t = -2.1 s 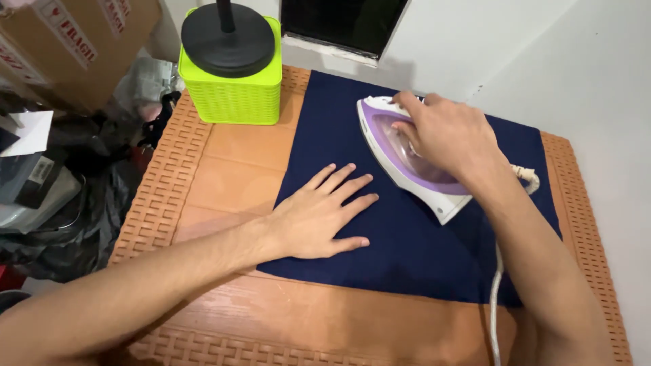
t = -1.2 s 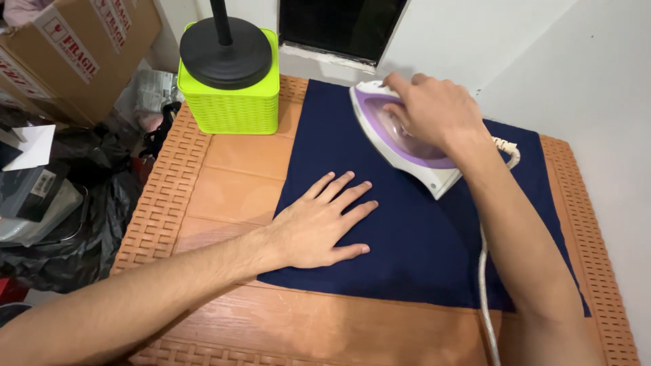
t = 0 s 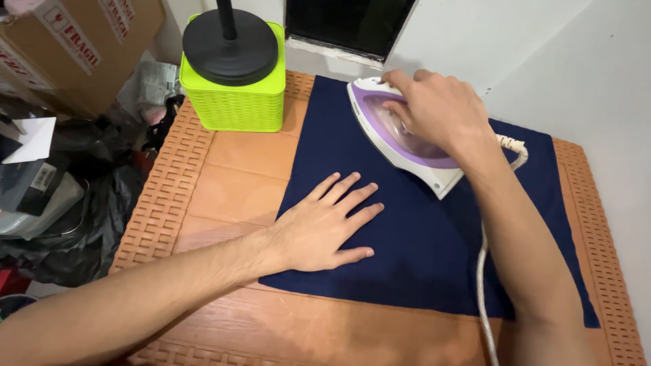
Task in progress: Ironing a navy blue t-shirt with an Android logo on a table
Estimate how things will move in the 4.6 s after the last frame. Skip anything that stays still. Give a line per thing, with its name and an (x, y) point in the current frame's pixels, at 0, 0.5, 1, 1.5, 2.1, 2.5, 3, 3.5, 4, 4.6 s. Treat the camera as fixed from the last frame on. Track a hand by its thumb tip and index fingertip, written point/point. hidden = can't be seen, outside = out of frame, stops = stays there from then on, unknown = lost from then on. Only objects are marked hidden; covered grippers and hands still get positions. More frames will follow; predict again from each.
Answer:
white and purple iron: (418, 136) (417, 146) (421, 133) (422, 146) (423, 141) (423, 159) (431, 133) (442, 170) (445, 139) (448, 137)
right hand: (384, 102)/(389, 79) (385, 109)/(390, 89) (389, 95)/(399, 79) (396, 114)/(397, 94) (398, 111)/(398, 91) (391, 129)/(393, 110) (399, 93)/(414, 81) (411, 133)/(413, 114) (421, 105)/(426, 85) (427, 103)/(431, 83)

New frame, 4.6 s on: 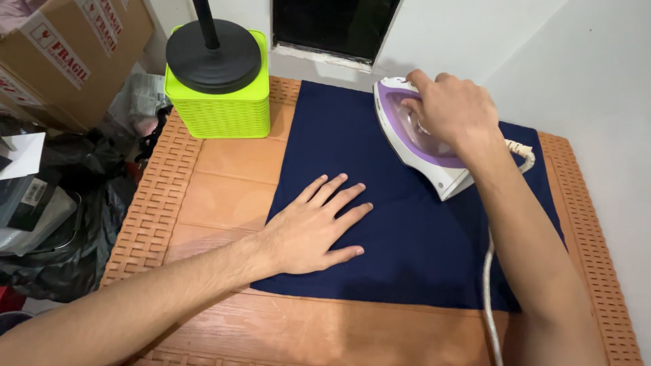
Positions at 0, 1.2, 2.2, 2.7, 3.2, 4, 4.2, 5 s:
white and purple iron: (433, 136) (437, 151) (438, 146) (442, 141) (444, 153) (447, 147) (447, 157) (448, 154)
right hand: (410, 103)/(414, 84) (412, 116)/(415, 97) (413, 111)/(417, 92) (418, 106)/(422, 88) (420, 120)/(422, 100) (423, 111)/(426, 92) (422, 124)/(426, 104) (424, 120)/(427, 100)

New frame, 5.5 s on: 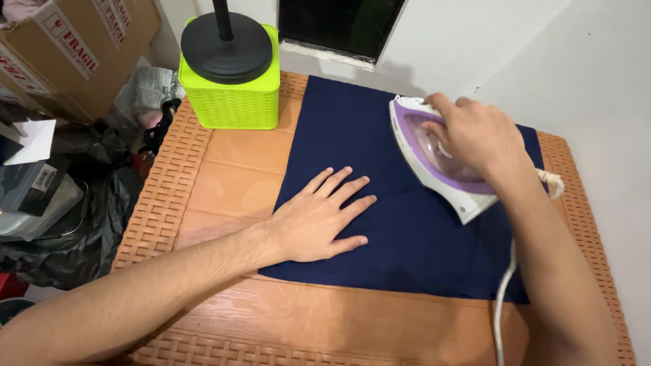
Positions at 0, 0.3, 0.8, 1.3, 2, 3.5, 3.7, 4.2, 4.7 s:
white and purple iron: (454, 159) (455, 165) (466, 147) (467, 153) (469, 147) (465, 146) (465, 149) (465, 147) (467, 143)
left hand: (365, 241)/(371, 199) (365, 242)/(371, 200) (365, 241)/(374, 198) (364, 248)/(371, 210) (341, 350)/(352, 267) outside/(408, 365) (373, 305)/(402, 258) (357, 253)/(371, 210) (356, 252)/(372, 211)
right hand: (429, 125)/(432, 105) (431, 132)/(433, 112) (438, 107)/(450, 95) (443, 112)/(454, 99) (447, 109)/(456, 94) (438, 112)/(445, 93) (439, 114)/(447, 96) (444, 116)/(448, 94) (450, 107)/(454, 89)

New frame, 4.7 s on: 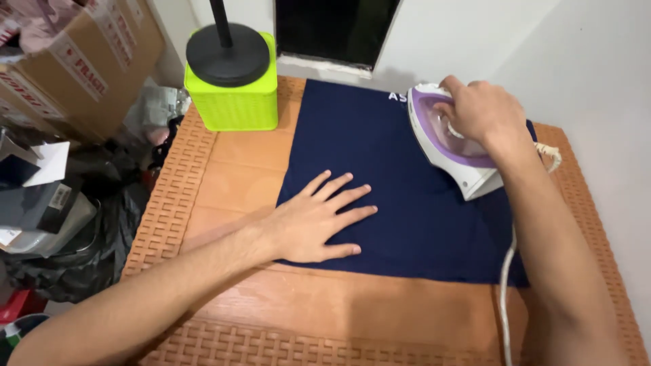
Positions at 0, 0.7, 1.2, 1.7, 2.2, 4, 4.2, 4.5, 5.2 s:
white and purple iron: (462, 139) (468, 151) (470, 223) (556, 245) (632, 229) (622, 227) stops
navy t-shirt with Android logo: (406, 184) (406, 184) (406, 184) (406, 184) (406, 184) hidden hidden hidden (409, 271)
left hand: (357, 251)/(370, 211) (358, 251)/(374, 210) (359, 256)/(366, 184) (356, 262)/(363, 207) (326, 278)/(325, 228) unknown
right hand: (442, 106)/(445, 88) (442, 115)/(450, 99) (436, 209)/(420, 175) (542, 228)/(531, 193) (617, 194)/(639, 161) unknown

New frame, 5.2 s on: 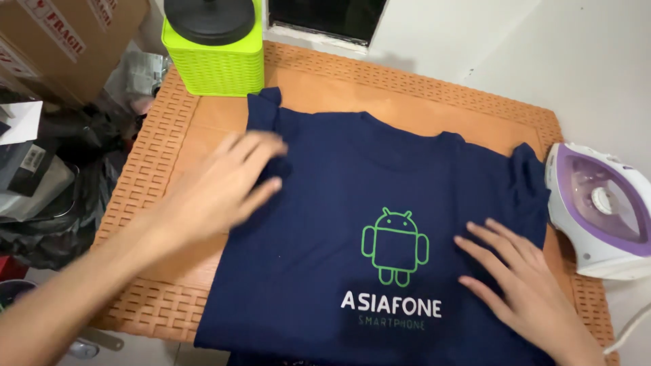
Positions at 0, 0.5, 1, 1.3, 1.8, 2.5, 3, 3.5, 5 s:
navy t-shirt with Android logo: (389, 239) (383, 233) (383, 234) (383, 235) (383, 235) (383, 237) (381, 240) (354, 248) (302, 255)
left hand: (283, 191)/(286, 162) (238, 144)/(245, 105) (212, 129)/(207, 93) (221, 125)/(209, 118) (200, 104)/(189, 91) (132, 112)/(140, 108) (140, 152)/(148, 116) (89, 175)/(98, 144) (205, 229)/(205, 173)
right hand: (467, 282)/(458, 241) (452, 257)/(446, 210) (457, 258)/(449, 207) (459, 253)/(452, 203) (460, 253)/(453, 204) (461, 253)/(453, 203) (461, 254)/(453, 203) (466, 250)/(463, 198) (466, 120)/(477, 127)

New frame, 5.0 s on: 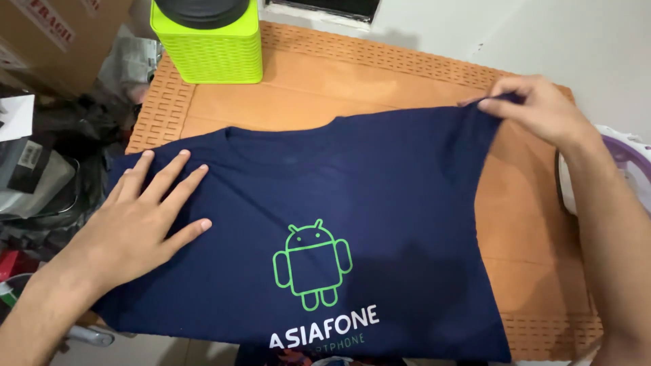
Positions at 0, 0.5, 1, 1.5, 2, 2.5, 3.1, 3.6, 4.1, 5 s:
left hand: (206, 225)/(203, 167) (206, 224)/(202, 166) (263, 217)/(272, 164) (264, 208)/(265, 159) (348, 195)/(347, 153) (511, 174)/(511, 136) (509, 120)/(518, 118) (532, 136)/(521, 124) (516, 124)/(524, 118) (518, 131)/(510, 128)
right hand: (480, 104)/(491, 112) (483, 120)/(510, 121) (448, 157)/(444, 122) (496, 142)/(506, 113) (450, 176)/(450, 132) (608, 136)/(631, 136) (598, 136)/(616, 125) (599, 137)/(618, 126) (601, 137)/(621, 126) (607, 148)/(619, 133)

